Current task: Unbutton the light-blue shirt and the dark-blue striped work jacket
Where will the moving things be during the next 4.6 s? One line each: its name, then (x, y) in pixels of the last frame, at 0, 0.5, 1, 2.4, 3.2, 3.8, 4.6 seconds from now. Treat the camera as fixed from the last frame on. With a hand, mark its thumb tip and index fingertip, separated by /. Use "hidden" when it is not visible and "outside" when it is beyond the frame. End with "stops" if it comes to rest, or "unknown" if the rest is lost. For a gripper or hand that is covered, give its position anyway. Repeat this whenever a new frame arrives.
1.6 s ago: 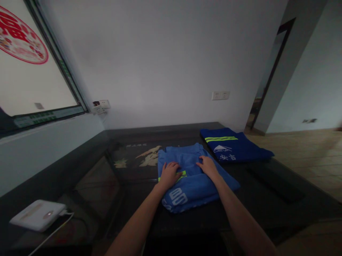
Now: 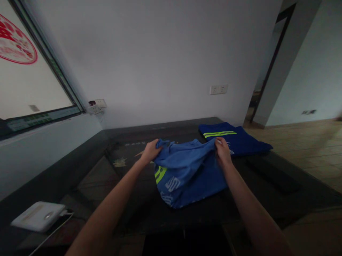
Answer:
light-blue work shirt: (188, 171) (185, 182) (175, 197) (181, 187) (179, 191) (178, 190) (181, 192)
right hand: (214, 137)/(215, 139) outside (180, 179)/(176, 176) (195, 127)/(197, 128) (176, 167)/(176, 160) (179, 161)/(178, 164) (179, 156)/(179, 157)

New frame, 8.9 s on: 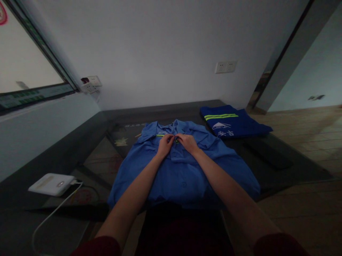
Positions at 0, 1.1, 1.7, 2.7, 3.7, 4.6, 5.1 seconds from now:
left hand: (173, 138)/(175, 138) (166, 134)/(165, 135) (169, 127)/(167, 124) (173, 137)/(173, 139) stops
right hand: (178, 139)/(174, 137) (184, 133)/(183, 131) (180, 124)/(180, 118) (175, 136)/(177, 134) (175, 136)/(176, 134) (176, 137)/(174, 136) (176, 140)/(174, 137)

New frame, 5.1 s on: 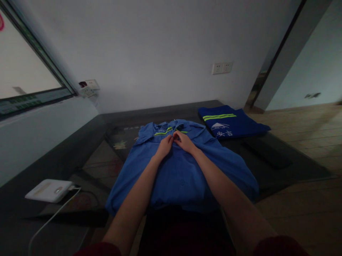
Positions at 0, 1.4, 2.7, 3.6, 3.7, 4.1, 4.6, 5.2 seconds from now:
left hand: (173, 138)/(173, 142) (174, 142)/(175, 143) (176, 142)/(176, 141) (177, 154)/(174, 151) (175, 152)/(173, 150) (170, 142)/(169, 140) (176, 145)/(175, 143) (175, 144)/(175, 141)
right hand: (175, 141)/(173, 138) (177, 139)/(174, 139) (178, 139)/(173, 139) (178, 128)/(175, 127) (175, 125)/(172, 124) (179, 125)/(177, 120) (178, 140)/(179, 138) (178, 141)/(177, 137)

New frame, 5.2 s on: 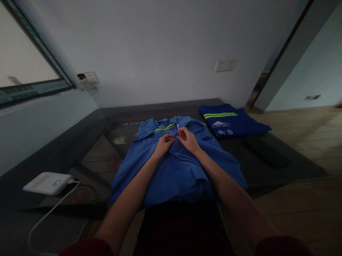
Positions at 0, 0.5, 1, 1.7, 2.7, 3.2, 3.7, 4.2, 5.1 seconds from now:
left hand: (176, 141)/(175, 138) (173, 141)/(174, 141) (175, 141)/(174, 142) (176, 143)/(176, 145) (175, 142)/(176, 143) (179, 140)/(176, 146) (181, 153)/(177, 156) (176, 144)/(176, 146) (181, 148)/(180, 149)
right hand: (178, 137)/(178, 134) (175, 143)/(174, 139) (176, 141)/(176, 139) (176, 140)/(176, 138) (177, 141)/(174, 138) (184, 133)/(185, 133) (188, 132)/(189, 131) (189, 131)/(190, 126) (180, 140)/(180, 140)

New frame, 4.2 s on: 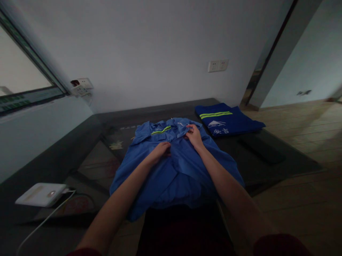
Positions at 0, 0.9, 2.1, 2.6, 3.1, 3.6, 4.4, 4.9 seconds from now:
right hand: (185, 133)/(186, 128) (176, 142)/(176, 142) (173, 150)/(173, 146) (172, 151)/(172, 146) (172, 149)/(172, 146) (174, 149)/(171, 147) (175, 152)/(168, 144) (176, 150)/(173, 148)

